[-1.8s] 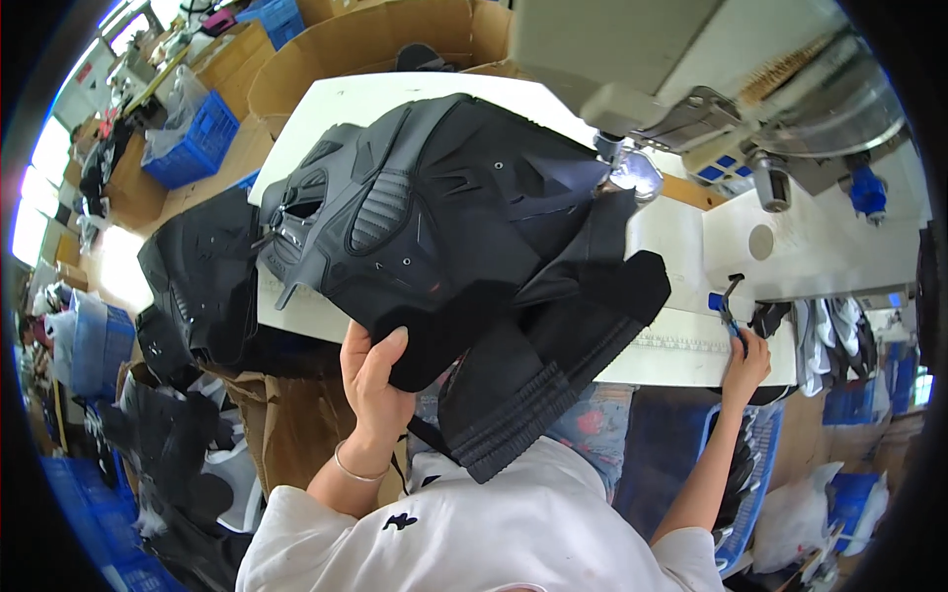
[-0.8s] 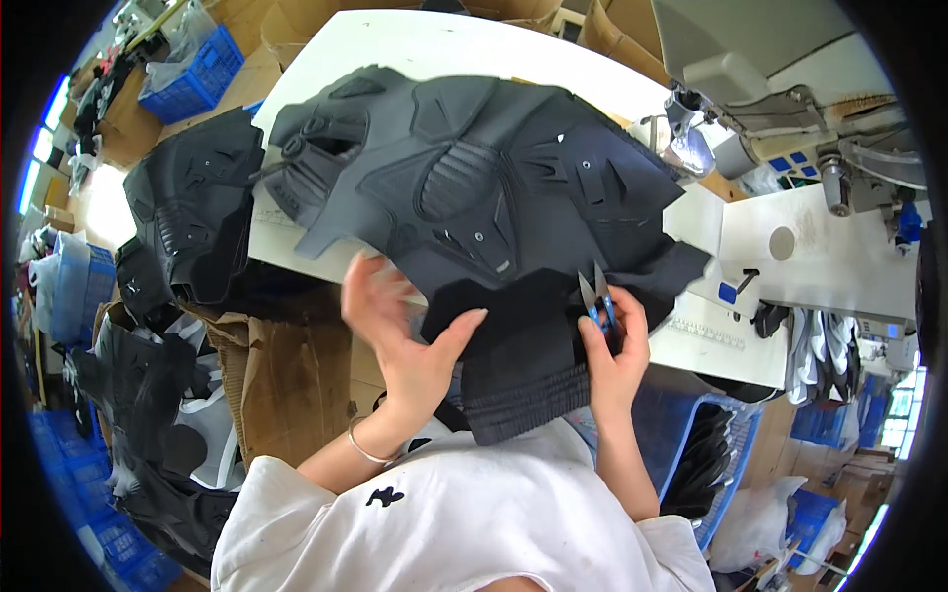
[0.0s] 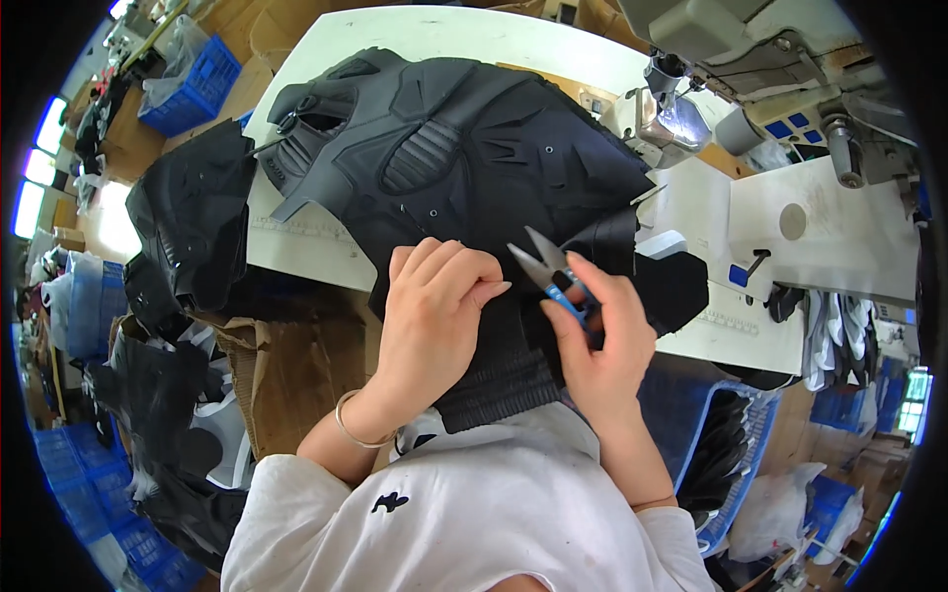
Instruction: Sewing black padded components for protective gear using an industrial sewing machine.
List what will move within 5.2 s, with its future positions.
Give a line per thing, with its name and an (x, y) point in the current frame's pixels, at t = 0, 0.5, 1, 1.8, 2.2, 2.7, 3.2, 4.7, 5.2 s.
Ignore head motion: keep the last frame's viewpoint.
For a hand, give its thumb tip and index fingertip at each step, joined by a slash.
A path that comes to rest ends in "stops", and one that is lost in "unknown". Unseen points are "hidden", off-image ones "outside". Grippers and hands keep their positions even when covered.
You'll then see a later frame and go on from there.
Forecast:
black padded armor vest assembly: (467, 192) (460, 189) (456, 191) (237, 337) (209, 398) (162, 389) (140, 516) hidden hidden
blue thread snips: (560, 286) (556, 311) (717, 331) (738, 300) (735, 292) hidden hidden (760, 313) (760, 313)
black and grey elastic waistband piece: hidden hidden hidden hidden hidden hidden hidden (719, 504) (755, 530)
left hand: (490, 282)/(486, 285) (495, 274)/(494, 272) (347, 260)/(350, 244) (184, 283)/(207, 293) (159, 324)/(174, 336) (60, 408)/(59, 407) unknown
right hand: (551, 303)/(572, 259) (563, 328)/(568, 295) (693, 333)/(725, 301) (734, 294)/(741, 279) (732, 287)/(739, 273) (739, 286)/(743, 272) (734, 278)/(738, 269) (733, 508)/(753, 510) (775, 548)/(797, 540)

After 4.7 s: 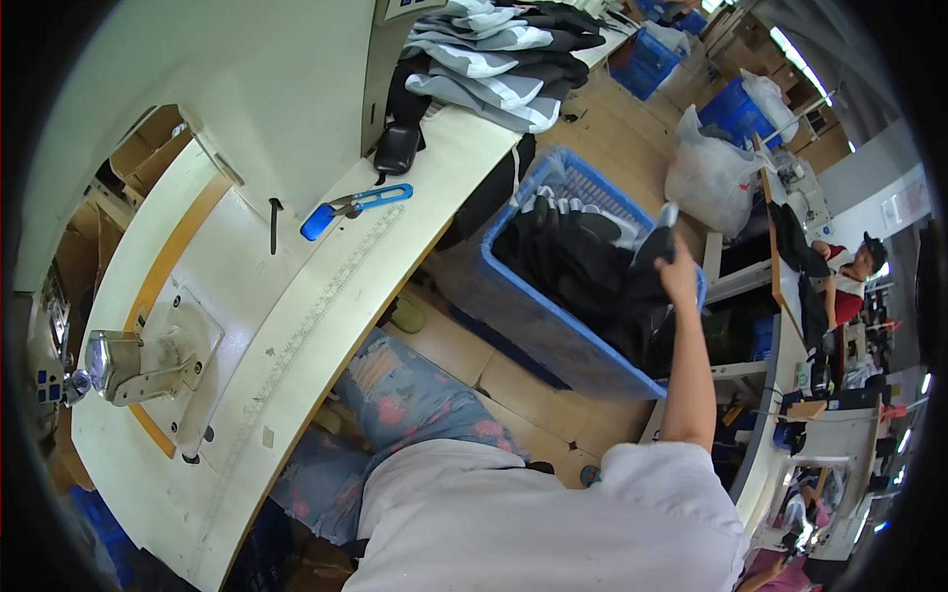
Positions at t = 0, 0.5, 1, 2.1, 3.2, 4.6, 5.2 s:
black molded chest panel: outside outside outside outside outside outside (152, 547)
black and grey elastic waistband piece: (644, 274) (689, 270) (591, 300) (478, 370) (242, 446) (268, 417) (243, 454)
left hand: (290, 552)/(281, 544) (519, 392)/(523, 339) (539, 394)/(523, 329) (437, 447)/(458, 416) (163, 412)/(184, 414) unknown
right hand: (658, 259)/(677, 233) (733, 253)/(745, 211) (660, 289)/(663, 227) (487, 334)/(491, 335) (126, 341)/(134, 315) (128, 307)/(175, 295) (127, 346)/(139, 325)

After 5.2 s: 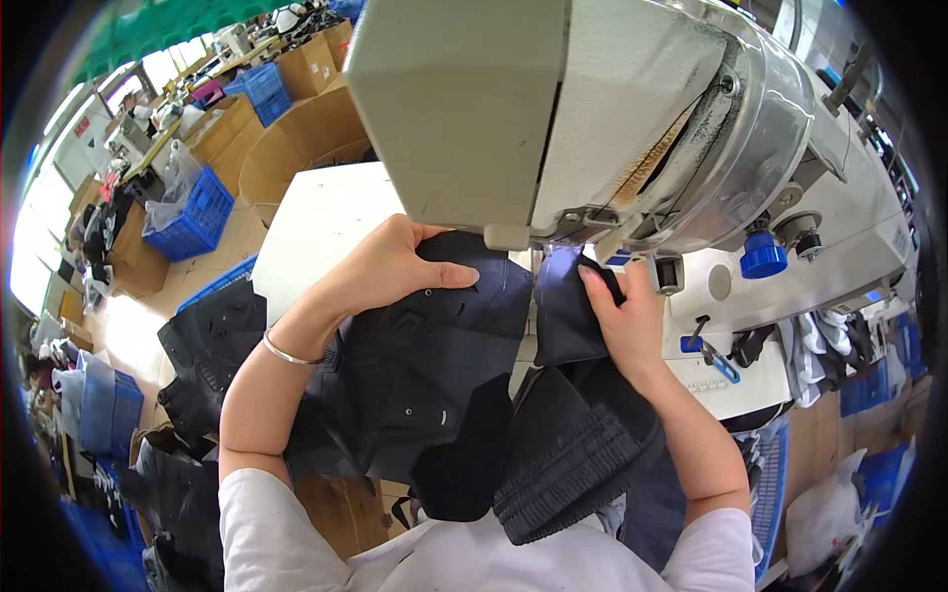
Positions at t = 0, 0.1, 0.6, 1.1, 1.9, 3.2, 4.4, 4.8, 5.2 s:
black molded chest panel: (407, 377) (408, 368) (431, 376) (435, 372) (436, 373) (447, 372) (444, 376) (453, 369) (454, 360)
black and grey elastic waistband piece: (575, 422) (576, 418) (584, 415) (583, 413) (588, 411) (594, 407) (602, 401) (614, 395) (617, 389)
left hand: (477, 274)/(467, 242) (471, 249)/(467, 213) (505, 264)/(504, 216) (500, 266)/(490, 220) (502, 271)/(490, 225) (501, 265)/(495, 220) (499, 255)/(498, 222) (496, 247)/(498, 219) (492, 238)/(490, 205)
right hand: (583, 272)/(597, 272) (586, 277)/(601, 276) (585, 281)/(600, 261) (583, 282)/(597, 271) (582, 280)/(597, 268) (590, 263)/(607, 283) (582, 298)/(595, 284) (581, 288)/(593, 262) (579, 279)/(596, 262)

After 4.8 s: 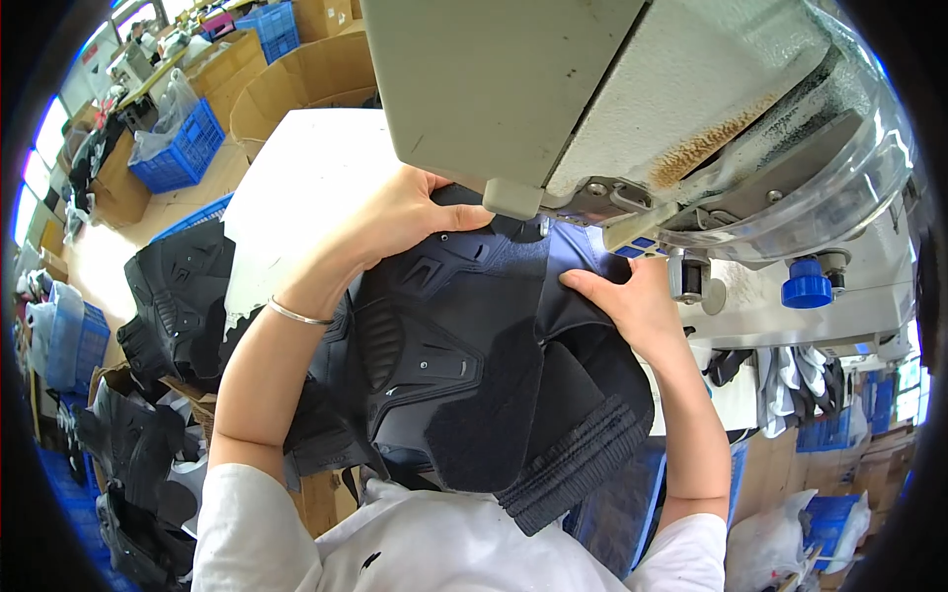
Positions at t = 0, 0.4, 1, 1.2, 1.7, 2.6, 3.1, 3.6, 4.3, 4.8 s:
black molded chest panel: (419, 343) (421, 333) (420, 325) (422, 327) (422, 323) (423, 306) (421, 302) (431, 295) (408, 319) (398, 311)
black and grey elastic waistband piece: (588, 397) (593, 391) (593, 390) (596, 383) (600, 377) (607, 357) (607, 344) (617, 347) (626, 336) (595, 322)
left hand: (487, 217)/(494, 187) (483, 207)/(487, 171) (486, 206)/(484, 173) (483, 204)/(483, 172) (477, 197)/(472, 174) (484, 190)/(477, 177) (487, 193)/(475, 166) (487, 182)/(483, 151) (498, 416)/(503, 400) (518, 439)/(503, 389)
right hand: (572, 277)/(587, 252) (572, 267)/(591, 252) (567, 291)/(602, 275) (569, 279)/(591, 257) (562, 275)/(586, 239) (579, 273)/(585, 245) (599, 252)/(593, 254) (649, 241)/(642, 239) (579, 377)/(596, 349) (594, 333)/(570, 307)

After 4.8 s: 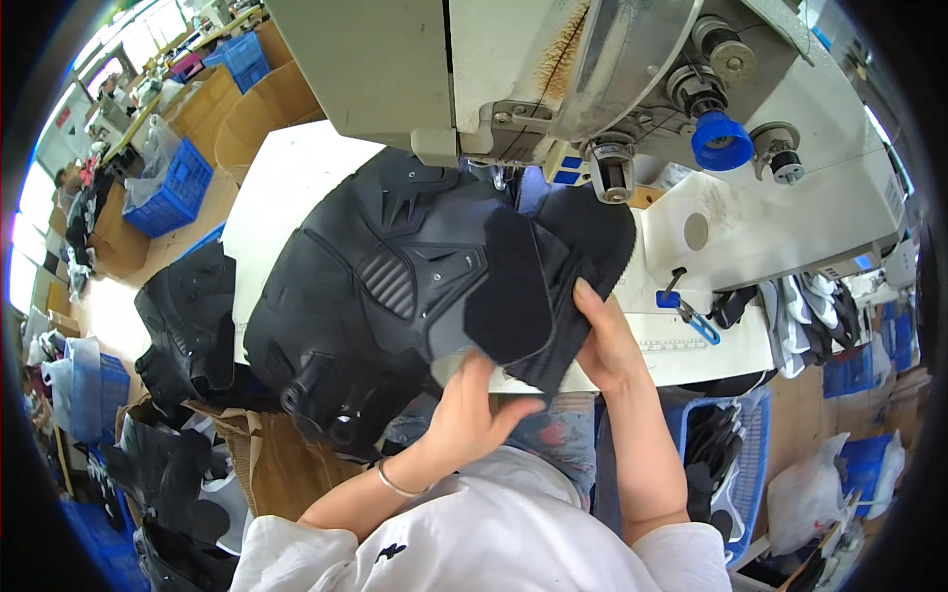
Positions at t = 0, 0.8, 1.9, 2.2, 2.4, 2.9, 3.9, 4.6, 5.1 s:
black molded chest panel: (393, 289) (371, 239) (367, 256) (373, 257) (375, 256) (378, 240) (365, 223) (360, 197) (359, 189)
black and grey elastic waistband piece: (581, 274) (547, 280) (566, 270) (571, 266) (572, 266) (543, 272) (555, 265) (532, 267) (542, 266)
left hand: (524, 401)/(502, 351) (433, 290)/(463, 246) (473, 313)/(488, 277) (483, 306)/(498, 269) (483, 302)/(501, 264) (459, 240)/(454, 217) (482, 298)/(486, 273) (432, 230)/(450, 206) (435, 250)/(465, 223)
right hand: (580, 282)/(556, 265) (512, 328)/(537, 298) (517, 325)/(525, 296) (529, 314)/(534, 288) (530, 309)/(533, 283) (510, 310)/(531, 282) (505, 315)/(490, 279) (453, 293)/(458, 278) (464, 304)/(481, 271)

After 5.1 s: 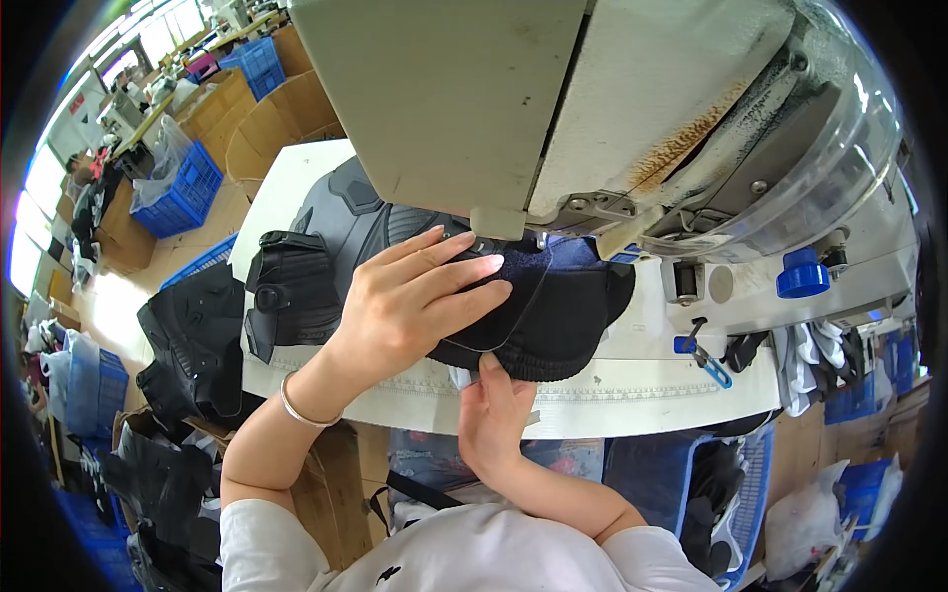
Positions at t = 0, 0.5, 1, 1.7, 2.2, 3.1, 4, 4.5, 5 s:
black molded chest panel: (378, 237) (382, 236) (383, 244) (229, 415) hidden hidden hidden hidden hidden
black and grey elastic waistband piece: (566, 318) (569, 320) (545, 327) (443, 460) hidden hidden hidden hidden hidden
black molded chest panel: (190, 337) (190, 337) (190, 337) (190, 337) (190, 337) (190, 337) (349, 295) (371, 286) (371, 286)
black and grey elastic waistband piece: hidden hidden hidden hidden hidden hidden (701, 546) (796, 533) (704, 506)
left hand: (459, 305)/(493, 280) (456, 301)/(493, 276) (419, 307)/(449, 279) (320, 470)/(317, 465) unknown
right hand: (485, 356)/(503, 319) (484, 354)/(505, 320) (457, 377)/(484, 335) (375, 507)/(373, 462) (436, 465)/(426, 448) (554, 470)/(548, 461) (670, 568)/(696, 541) (780, 571)/(793, 559) (737, 557)/(789, 548)

